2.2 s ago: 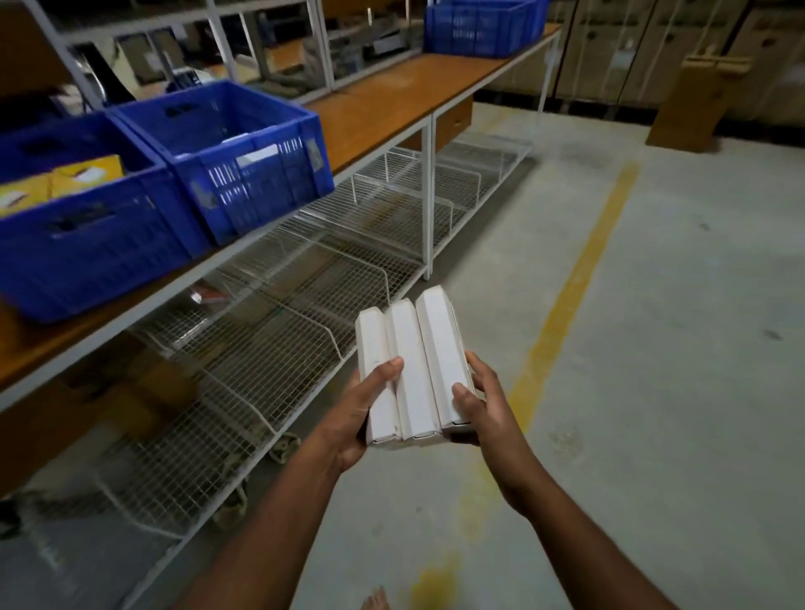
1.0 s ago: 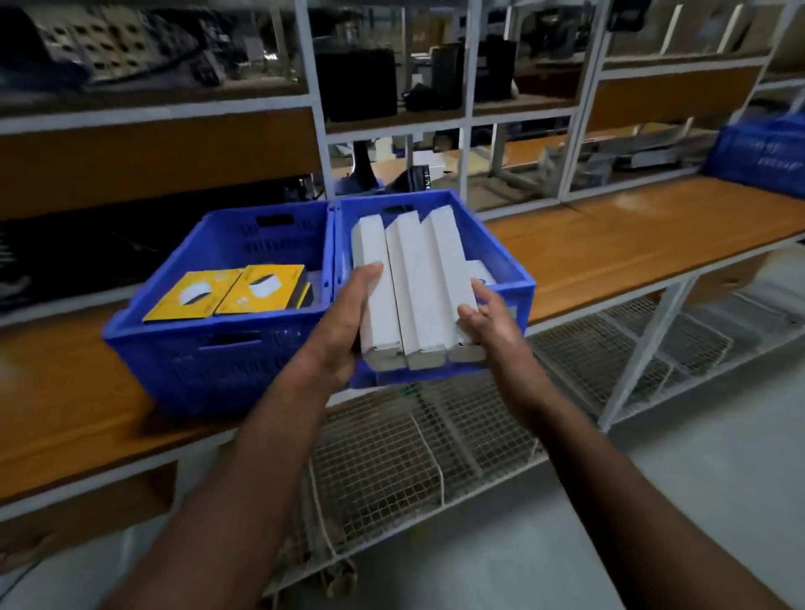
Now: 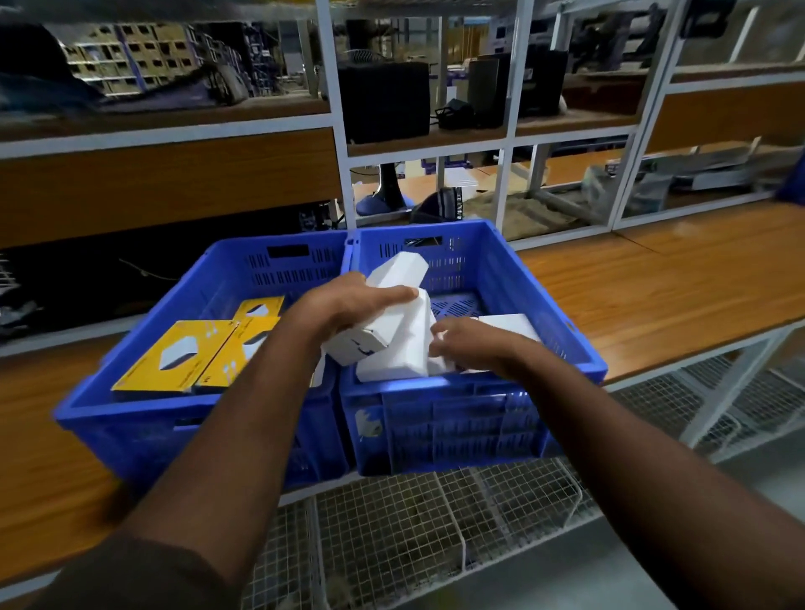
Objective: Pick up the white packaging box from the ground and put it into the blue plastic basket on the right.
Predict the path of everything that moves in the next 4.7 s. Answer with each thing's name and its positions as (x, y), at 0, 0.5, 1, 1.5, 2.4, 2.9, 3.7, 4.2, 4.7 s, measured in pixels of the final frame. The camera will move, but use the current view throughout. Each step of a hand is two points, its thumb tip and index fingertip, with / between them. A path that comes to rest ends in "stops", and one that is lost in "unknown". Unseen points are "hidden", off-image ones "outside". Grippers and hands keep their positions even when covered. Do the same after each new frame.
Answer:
white packaging box: (380, 306) (401, 300) (461, 334) (455, 344) (463, 353) stops
white packaging box: (439, 358) (466, 358) stops
white packaging box: (390, 300) (390, 300) (390, 300) (400, 298) (405, 286) (390, 291) (382, 279) (394, 232) (394, 232)
left hand: (422, 286)/(369, 289) (430, 271)/(387, 278) (442, 268)/(431, 295) (413, 260)/(401, 266) (393, 247)/(391, 242) (359, 255)/(369, 234) (368, 253)/(376, 240) (415, 261)/(411, 256) (432, 274)/(433, 282)
right hand: (430, 350)/(431, 354) (439, 330)/(429, 335) (459, 308)/(470, 315) (445, 310)/(460, 305) (430, 275)/(445, 291) (399, 303)/(413, 307) (400, 306)/(399, 302) (426, 291)/(432, 302) (442, 298)/(437, 297)

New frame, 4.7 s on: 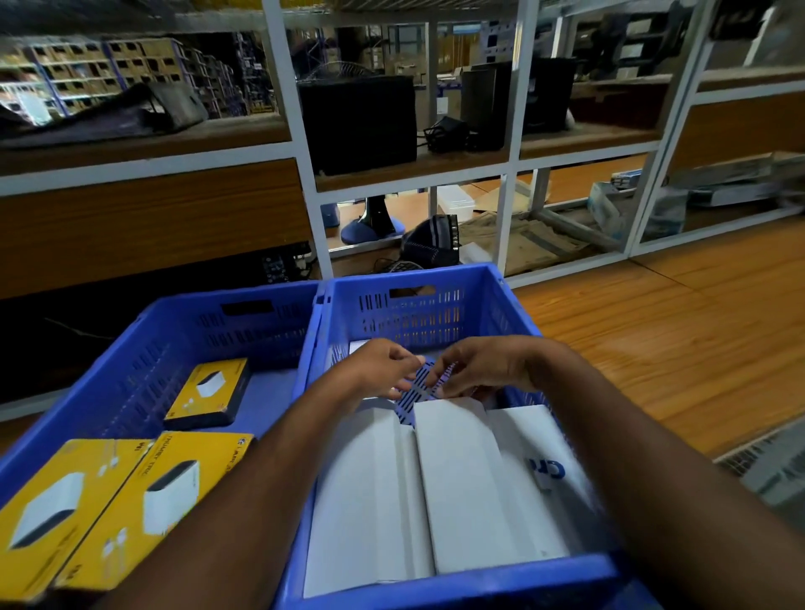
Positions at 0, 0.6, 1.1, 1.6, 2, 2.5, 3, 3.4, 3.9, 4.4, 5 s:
white packaging box: (472, 484) (460, 462) (414, 348) (410, 331) (412, 331) (407, 348) (410, 336) (403, 341) (426, 344) (410, 367) (411, 369)
left hand: (423, 356)/(424, 368) (416, 347)/(419, 370) (393, 322)/(395, 334) (367, 296)/(396, 323) (391, 313)/(402, 332) (367, 298)/(398, 327) (389, 332)/(390, 324) (387, 336)/(400, 332) (368, 313)/(362, 298) (350, 323)/(353, 314) (354, 323)/(357, 316)
right hand: (436, 395)/(430, 389) (431, 396)/(437, 388) (460, 318)/(437, 298) (418, 335)/(414, 322) (419, 319)/(418, 341) (422, 358)/(416, 323) (429, 309)/(435, 298) (421, 317)/(418, 302) (427, 343)/(448, 342) (420, 368)/(423, 369) (415, 388)/(432, 387)

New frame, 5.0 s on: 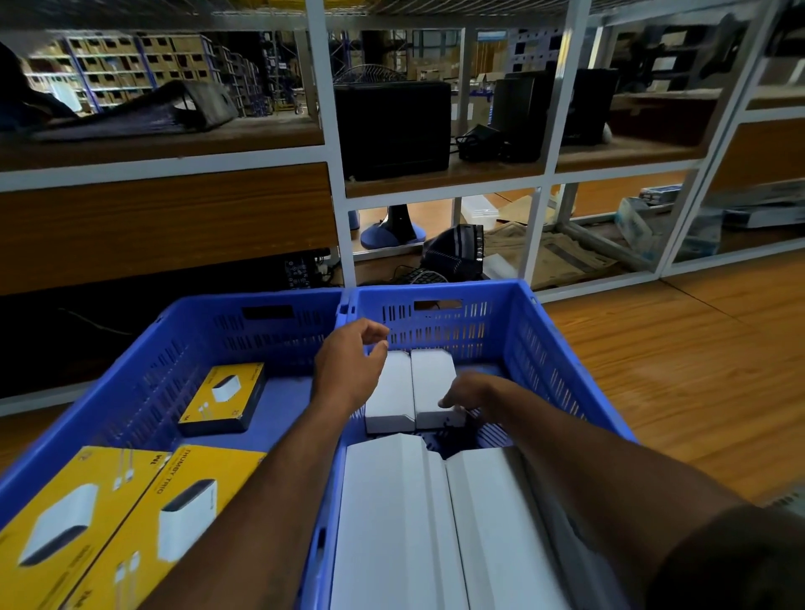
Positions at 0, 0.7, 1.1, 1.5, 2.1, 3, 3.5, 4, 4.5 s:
white packaging box: (435, 387) (476, 408) stops
white packaging box: (385, 523) (396, 534) (397, 493) (448, 394) (428, 359) (445, 365) (465, 367) (487, 390) (479, 379)
left hand: (381, 338)/(384, 331) (389, 338)/(393, 335) (388, 333)/(392, 330) (439, 352)/(435, 359) (406, 333)/(434, 361) (420, 344)/(414, 340) (416, 342)/(413, 337) stops
right hand: (438, 408)/(454, 407) (376, 447)/(392, 445) (392, 419)/(400, 403) (471, 328)/(474, 334) (448, 381)/(440, 350) (471, 366)/(452, 338) (452, 374)/(480, 351) (489, 406)/(504, 393) (479, 407)/(488, 394)

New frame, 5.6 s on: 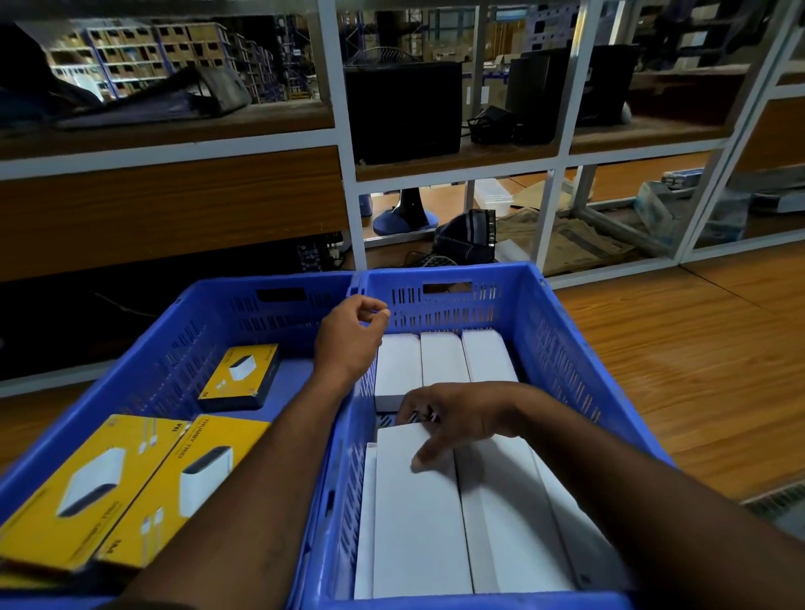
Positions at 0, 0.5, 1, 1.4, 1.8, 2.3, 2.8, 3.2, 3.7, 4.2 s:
white packaging box: (419, 507) (440, 381) (424, 334) (436, 315) (439, 322) (436, 316) (443, 327) (420, 330) (434, 327) (426, 361)
left hand: (382, 307)/(384, 308) (421, 327)/(406, 307) (405, 304)/(413, 316) (393, 287)/(426, 309) (423, 302)/(431, 328) (386, 282)/(431, 313) (417, 321)/(407, 303) (407, 324)/(427, 328) (416, 326)/(395, 301) (365, 309)/(360, 294)
right hand: (411, 466)/(399, 428) (450, 330)/(459, 314) (481, 333)/(447, 284) (440, 342)/(432, 324) (440, 323)/(440, 360) (452, 349)/(444, 310) (479, 317)/(465, 302) (447, 305)/(433, 288) (438, 329)/(449, 303) (425, 358)/(446, 354)

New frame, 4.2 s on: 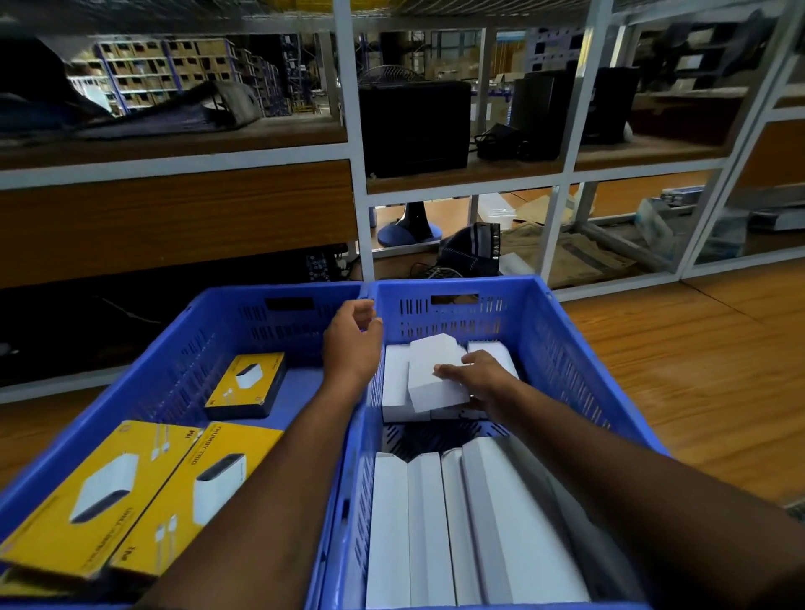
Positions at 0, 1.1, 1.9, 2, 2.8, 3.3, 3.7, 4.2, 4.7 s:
white packaging box: (519, 522) (519, 522) (513, 518) (515, 516) (475, 380) (449, 352) (441, 332) (449, 337) (449, 337)
white packaging box: (436, 371) (403, 370) (425, 392) stops
left hand: (376, 318)/(371, 304) (383, 321)/(386, 313) (427, 338)/(427, 335) (429, 340)/(428, 335) (449, 346)/(436, 329) (436, 329)/(448, 340) (396, 299)/(435, 324) (433, 327)/(441, 344) (427, 324)/(437, 347)
right hand: (434, 369)/(455, 364) (408, 398)/(425, 375) (473, 457)/(488, 443) (480, 457)/(486, 438) (491, 323)/(501, 333) (490, 355)/(461, 325) (463, 346)/(457, 346) (468, 332)/(464, 360) (467, 331)/(466, 357)

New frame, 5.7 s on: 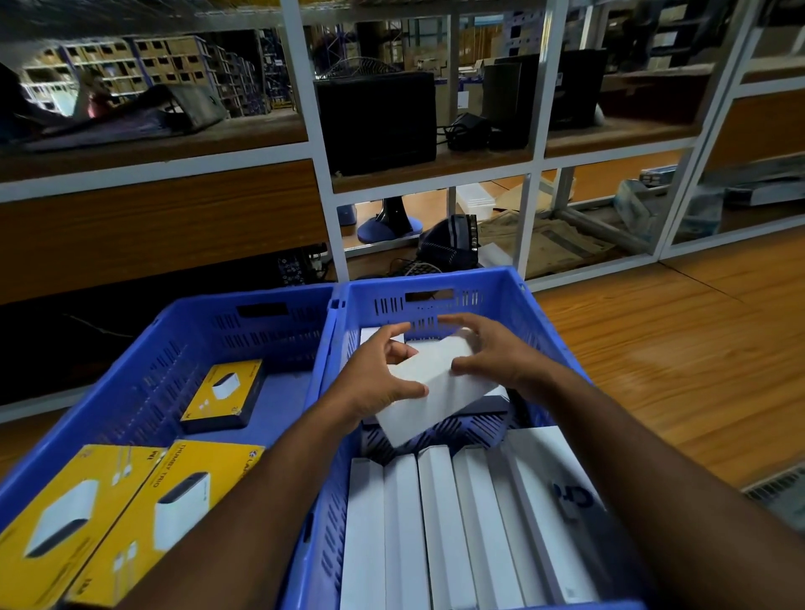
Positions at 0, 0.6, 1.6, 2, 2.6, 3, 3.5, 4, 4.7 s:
white packaging box: (434, 385) (439, 350) (424, 371) (423, 369) (424, 360) stops
white packaging box: (405, 532) (405, 532) (405, 532) (405, 532) (405, 532) (399, 536) (407, 500) (420, 377) (425, 359)
left hand: (428, 388)/(411, 326) (401, 334)/(404, 326) (356, 322)/(355, 314) (359, 324)/(358, 316) (358, 322)/(357, 315) (359, 322)/(359, 316) (362, 323)/(361, 317) (421, 336)/(408, 325) (404, 333)/(419, 343)
right hand: (447, 367)/(435, 320) (442, 337)/(442, 342) (430, 388)/(447, 369) (437, 392)/(450, 372) (386, 484)/(397, 467) (367, 470)/(383, 449) (382, 447)/(385, 410) (430, 319)/(430, 300) (435, 320)/(424, 341)

